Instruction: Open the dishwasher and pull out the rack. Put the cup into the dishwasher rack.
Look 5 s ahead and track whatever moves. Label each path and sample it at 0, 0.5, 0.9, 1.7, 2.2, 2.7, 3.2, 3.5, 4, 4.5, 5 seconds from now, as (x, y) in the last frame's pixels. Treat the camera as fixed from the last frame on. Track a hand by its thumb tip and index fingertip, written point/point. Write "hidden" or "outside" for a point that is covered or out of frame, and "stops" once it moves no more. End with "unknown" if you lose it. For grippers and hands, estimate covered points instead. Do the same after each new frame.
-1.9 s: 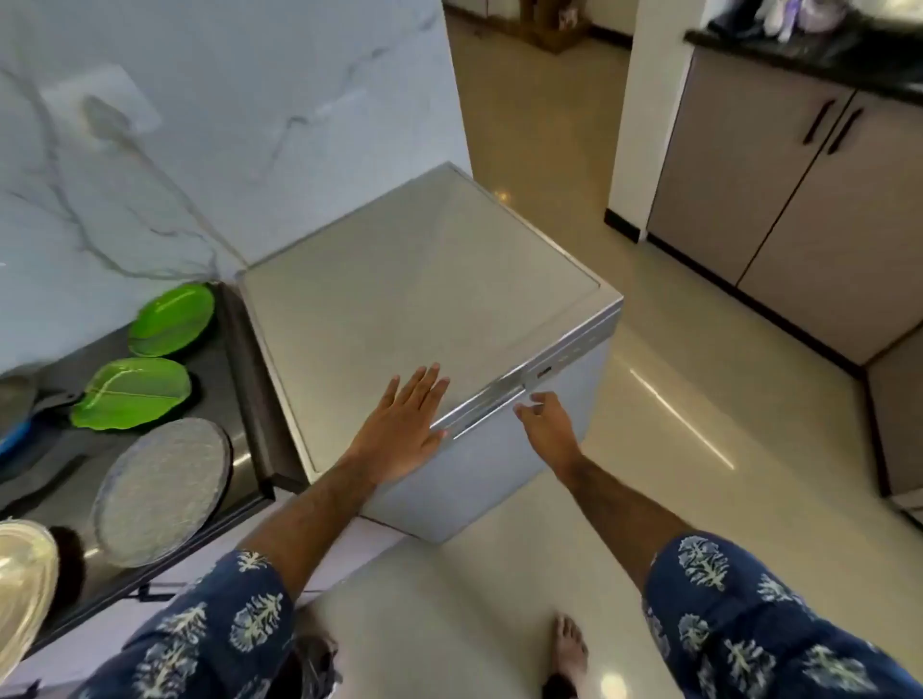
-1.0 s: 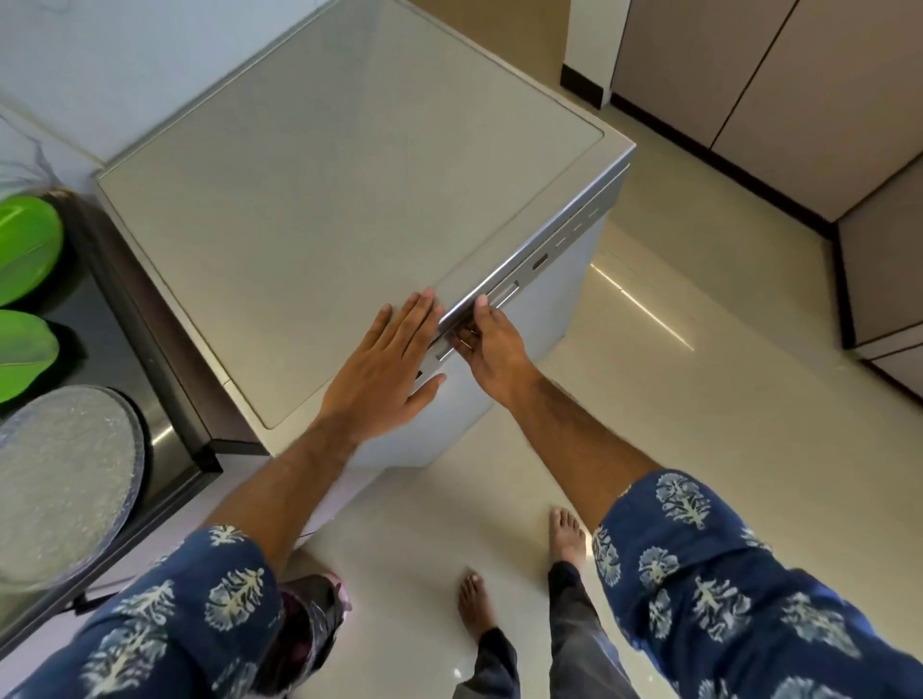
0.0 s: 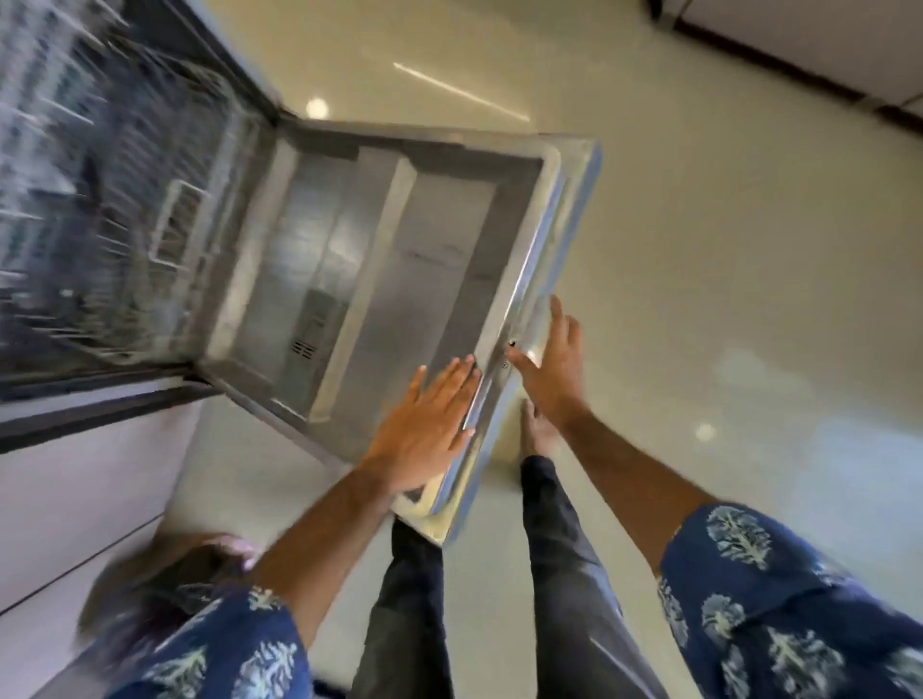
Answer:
stainless steel dishwasher door: (389, 303) (414, 294) (395, 299) stops
grey wire dishwasher rack: (36, 130) (36, 130) (36, 130) (36, 130) outside (44, 186) (136, 220) (153, 230) (74, 244) stops
left hand: (470, 424)/(471, 371) (500, 405)/(512, 364) (482, 389)/(489, 345) outside outside outside outside outside (3, 627)/outside unknown
right hand: (509, 354)/(553, 303) (533, 363)/(541, 314) (525, 349)/(526, 321) outside outside (168, 303)/(143, 271) (317, 348)/(292, 318) (332, 370)/(310, 325) (204, 458)/(62, 351) unknown

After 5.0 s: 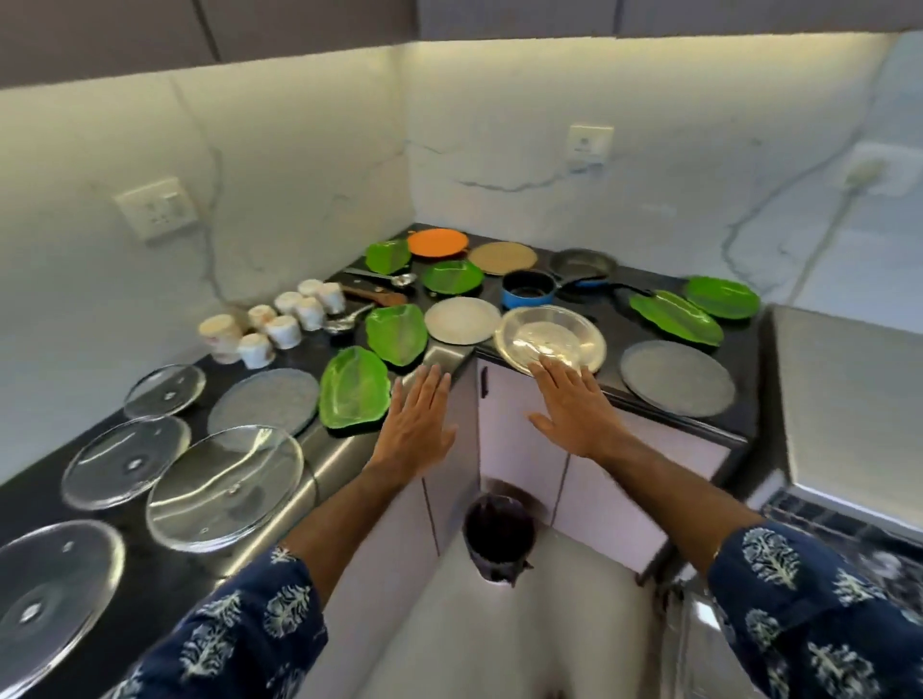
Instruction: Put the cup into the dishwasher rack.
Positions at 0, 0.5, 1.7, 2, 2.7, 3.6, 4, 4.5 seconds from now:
small white cup with orange markings: (255, 350) (255, 350) (258, 339) (258, 345) (274, 347) (547, 354) (749, 474) (846, 588)
small white cup with dark pattern: (284, 331) (284, 331) (283, 330) (283, 336) (316, 324) (592, 367) (819, 518) (904, 660)
left hand: (450, 430)/(442, 376) (333, 370)/(308, 340) (258, 348)/(249, 326) (260, 357)/(252, 332) (276, 350)/(268, 329) (560, 345)/(553, 334) (771, 477)/(759, 455) (848, 599)/(869, 570)
right hand: (529, 414)/(534, 361) (403, 339)/(391, 302) (291, 323)/(273, 309) (285, 334)/(264, 319) (307, 319)/(311, 298) (600, 355)/(588, 350) (840, 514)/(825, 502) (901, 643)/outside

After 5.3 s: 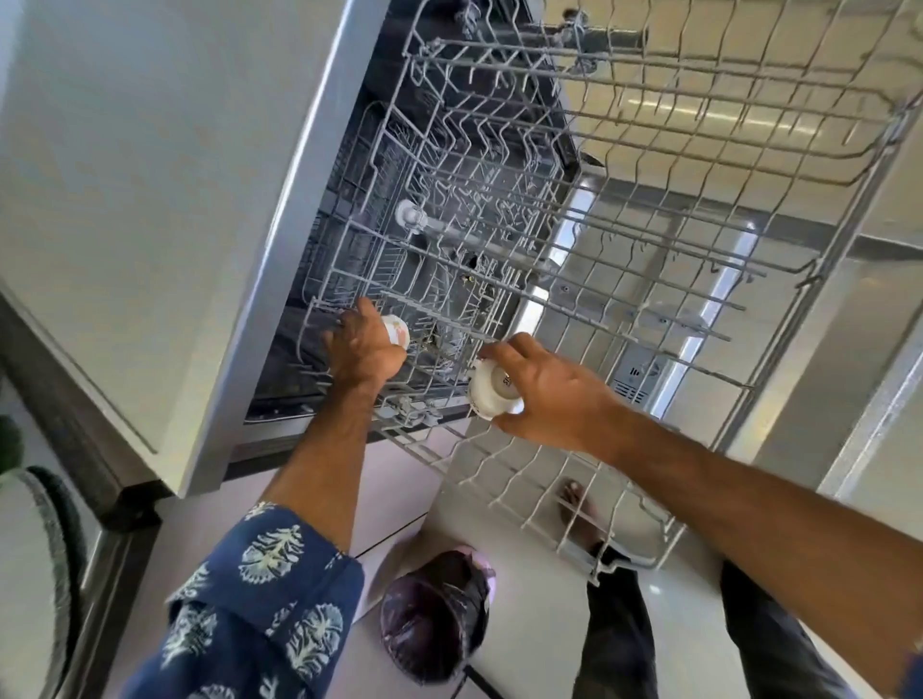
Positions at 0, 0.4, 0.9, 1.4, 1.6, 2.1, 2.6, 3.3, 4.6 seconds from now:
small white cup with orange markings: (391, 334) (383, 337) (355, 346) stops
small white cup with dark pattern: (495, 388) (487, 378) (417, 355) (393, 359) stops
left hand: (399, 355)/(367, 310) (386, 362)/(364, 300) (414, 425)/(372, 383) (422, 433)/(358, 403) (424, 436)/(361, 403) (420, 440)/(362, 404) (344, 639)/(274, 583) outside outside
right hand: (496, 416)/(481, 340) (489, 409)/(471, 337) (434, 380)/(379, 327) (418, 368)/(360, 350) (415, 378)/(361, 350) (421, 373)/(369, 325) (382, 587)/(305, 501) outside outside

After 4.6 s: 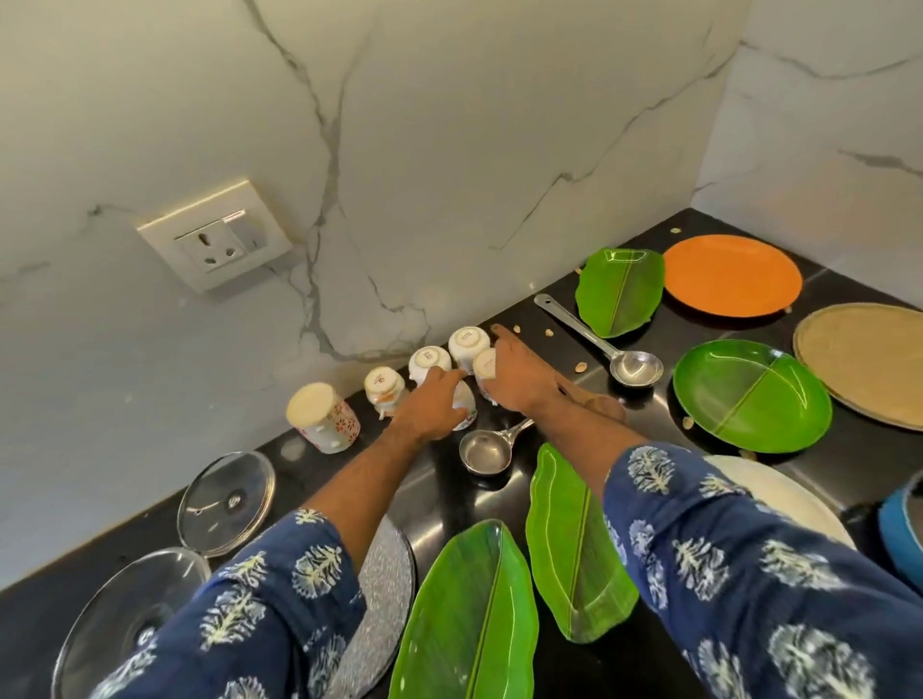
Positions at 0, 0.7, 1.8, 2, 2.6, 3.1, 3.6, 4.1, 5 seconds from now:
small white cup with colourful floral print: (459, 404) (444, 503) hidden hidden hidden hidden hidden hidden hidden
small white cup with floral print: (490, 372) (620, 511) hidden hidden outside outside stops
left hand: (463, 413)/(460, 374) (424, 459)/(459, 451) unknown
right hand: (480, 379)/(502, 337) (651, 485)/(611, 471) unknown

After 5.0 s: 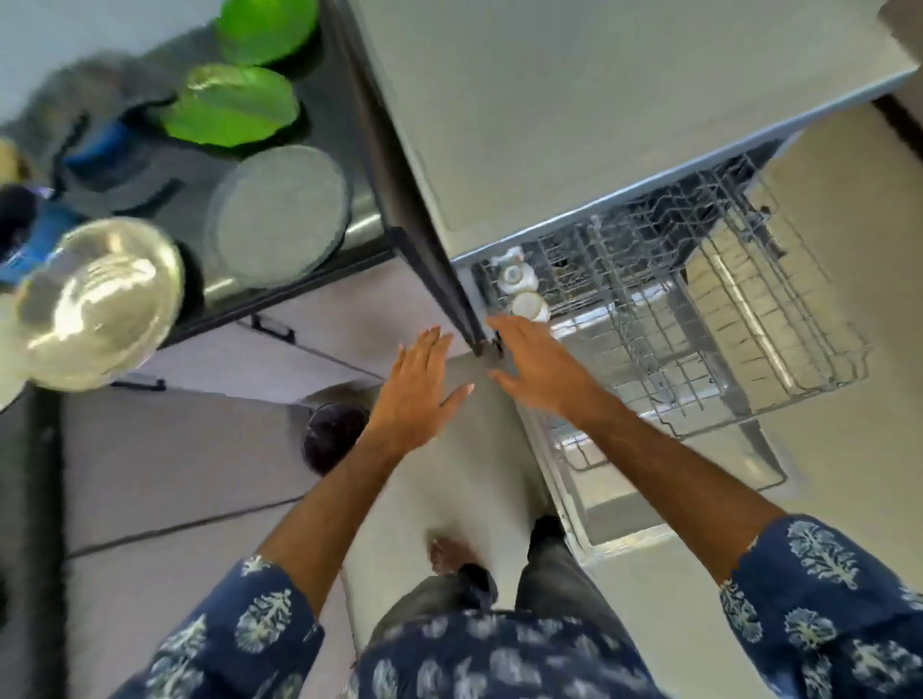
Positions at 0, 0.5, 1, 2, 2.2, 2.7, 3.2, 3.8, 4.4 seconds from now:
small cream cup with orange print: hidden outside outside outside outside outside outside outside (251, 390)
tall cream mug with red flowers: hidden outside outside outside outside outside outside outside (129, 445)
left hand: (469, 382)/(444, 338) outside outside outside outside outside outside outside (46, 435)/(120, 414)
right hand: (492, 373)/(492, 317) (38, 485)/outside outside outside outside outside outside outside (262, 375)/(270, 361)

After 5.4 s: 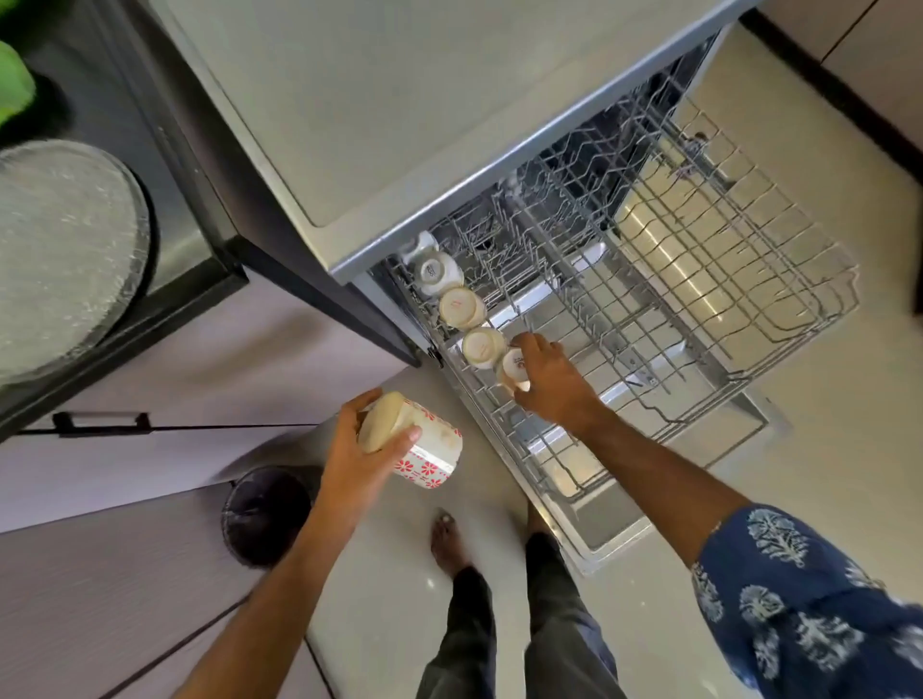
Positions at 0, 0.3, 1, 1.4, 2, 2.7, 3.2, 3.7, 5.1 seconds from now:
small cream cup with orange print: (515, 369) (507, 388) (515, 382) (515, 382) (515, 382) (515, 382) (515, 382) hidden hidden
tall cream mug with red flowers: (412, 440) (407, 454) (475, 399) (594, 408) (560, 415) (544, 428) (547, 430) (547, 430) hidden
left hand: (419, 432)/(385, 395) (416, 453)/(385, 406) (484, 431)/(445, 346) (577, 386)/(580, 333) (498, 391)/(508, 361) (499, 393)/(509, 362) (506, 415)/(503, 373) (226, 538)/(160, 462) unknown
right hand: (512, 395)/(517, 348) (522, 419)/(505, 372) (529, 351)/(528, 331) (626, 397)/(554, 394) (553, 455)/(559, 385) (559, 462)/(536, 390) (580, 446)/(545, 381) (272, 523)/(218, 396) outside

